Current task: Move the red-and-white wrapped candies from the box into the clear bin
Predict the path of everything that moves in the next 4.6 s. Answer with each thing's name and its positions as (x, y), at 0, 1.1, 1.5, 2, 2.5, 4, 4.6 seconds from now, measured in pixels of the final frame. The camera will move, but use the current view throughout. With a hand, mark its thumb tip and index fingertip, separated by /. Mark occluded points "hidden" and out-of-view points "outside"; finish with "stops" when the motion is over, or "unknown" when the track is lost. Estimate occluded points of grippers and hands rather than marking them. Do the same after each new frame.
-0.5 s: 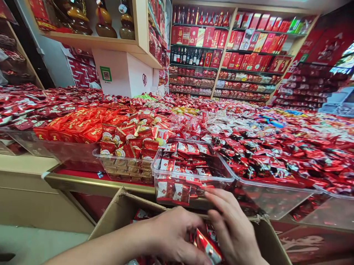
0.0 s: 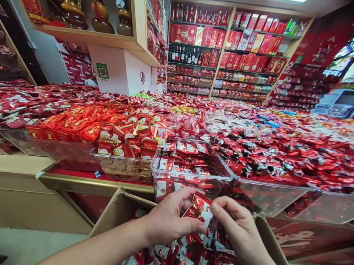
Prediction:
red-and-white wrapped candy: (199, 211) (198, 177) (197, 166) (193, 196) (190, 195) stops
left hand: (208, 233)/(205, 197) (200, 221)/(198, 240) (203, 238)/(198, 242) (202, 245)/(199, 243) (201, 247)/(200, 244) (170, 264)/(174, 251) (216, 251)/(217, 236)

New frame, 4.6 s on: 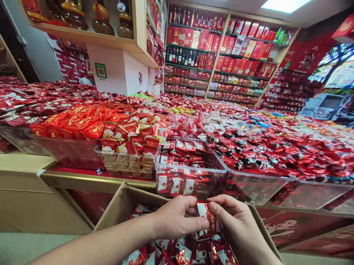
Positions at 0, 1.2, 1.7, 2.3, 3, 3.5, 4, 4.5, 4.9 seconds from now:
red-and-white wrapped candy: (208, 218) (229, 163) (203, 179) (200, 189) stops
left hand: (213, 229)/(213, 219) (200, 217)/(194, 223) (199, 224)/(196, 224) (198, 229)/(197, 226) (197, 233)/(198, 227) (196, 235)/(199, 228) (193, 241)/(192, 235) unknown
right hand: (209, 205)/(207, 204) (237, 169)/(236, 161) (213, 167)/(207, 172) (198, 184)/(202, 181) (179, 182)/(179, 175) (175, 179)/(180, 178) (176, 171)/(182, 179) (198, 244)/(184, 223) (200, 242)/(189, 232)

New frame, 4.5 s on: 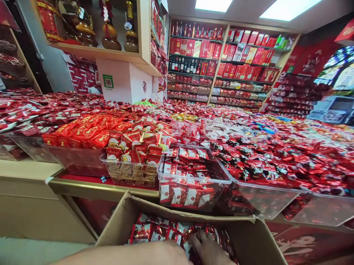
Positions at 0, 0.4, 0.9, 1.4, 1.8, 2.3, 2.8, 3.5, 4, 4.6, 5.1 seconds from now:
red-and-white wrapped candy: hidden hidden (216, 220) (223, 223) (220, 235) (222, 230) (217, 219) (217, 215) (203, 158) (183, 171) (181, 172)
red-and-white wrapped candy: hidden hidden (216, 250) (225, 251) (220, 257) (214, 245) (213, 255) (208, 230) (210, 241) (208, 234) (207, 227)
red-and-white wrapped candy: hidden hidden (202, 241) (204, 243) (200, 248) (195, 235) (194, 245) (191, 226) (193, 239) (191, 232) (190, 226)
right hand: (204, 260)/(190, 236) (206, 259)/(195, 247) (212, 227)/(212, 211) (226, 207)/(230, 225) (222, 220)/(219, 219) (227, 216)/(226, 216) (223, 208)/(223, 212) (230, 225)/(231, 223) (208, 162)/(207, 160) (186, 173)/(188, 170) (184, 174)/(190, 175)

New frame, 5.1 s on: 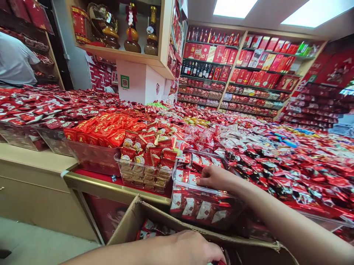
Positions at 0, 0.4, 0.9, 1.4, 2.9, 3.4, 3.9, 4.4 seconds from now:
red-and-white wrapped candy: (228, 249) (227, 243) (225, 222) (249, 210) (208, 180) stops
red-and-white wrapped candy: (205, 243) (205, 238) (201, 220) (204, 230) (210, 246) (210, 241) (212, 239) (217, 235)
left hand: outside (226, 255)/(226, 242) (227, 229)/(225, 211) (229, 246)/(226, 230) (224, 262)/(228, 253) (218, 214)/(220, 226) (223, 220)/(225, 216) (209, 201)/(235, 241)
right hand: (198, 182)/(205, 183) (202, 162)/(207, 171) (234, 235)/(232, 245) (257, 223)/(252, 220) (214, 190)/(217, 190) (218, 172)/(223, 179) (227, 230)/(228, 241) (233, 253)/(223, 239)

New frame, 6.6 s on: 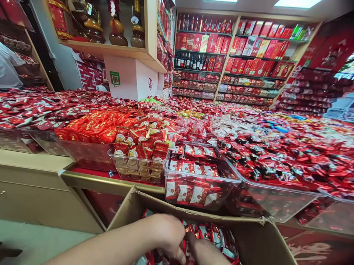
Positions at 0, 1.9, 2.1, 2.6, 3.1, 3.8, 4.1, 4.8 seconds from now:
red-and-white wrapped candy: hidden (223, 201) (227, 183) (175, 162) (175, 164) stops
red-and-white wrapped candy: hidden hidden hidden hidden hidden (207, 227) (213, 220) (215, 217)
left hand: outside/(176, 252) (216, 222)/(210, 242) (216, 226)/(223, 244) (217, 234)/(219, 248) (217, 240)/(208, 253) (213, 206)/(211, 209) (211, 198)/(211, 207) (209, 200)/(208, 195)

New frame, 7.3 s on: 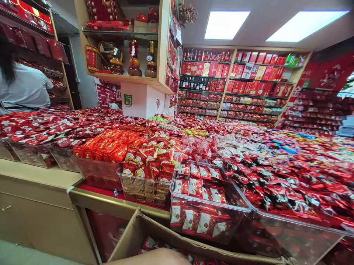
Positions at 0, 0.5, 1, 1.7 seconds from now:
red-and-white wrapped candy: hidden hidden (227, 250) (228, 240)

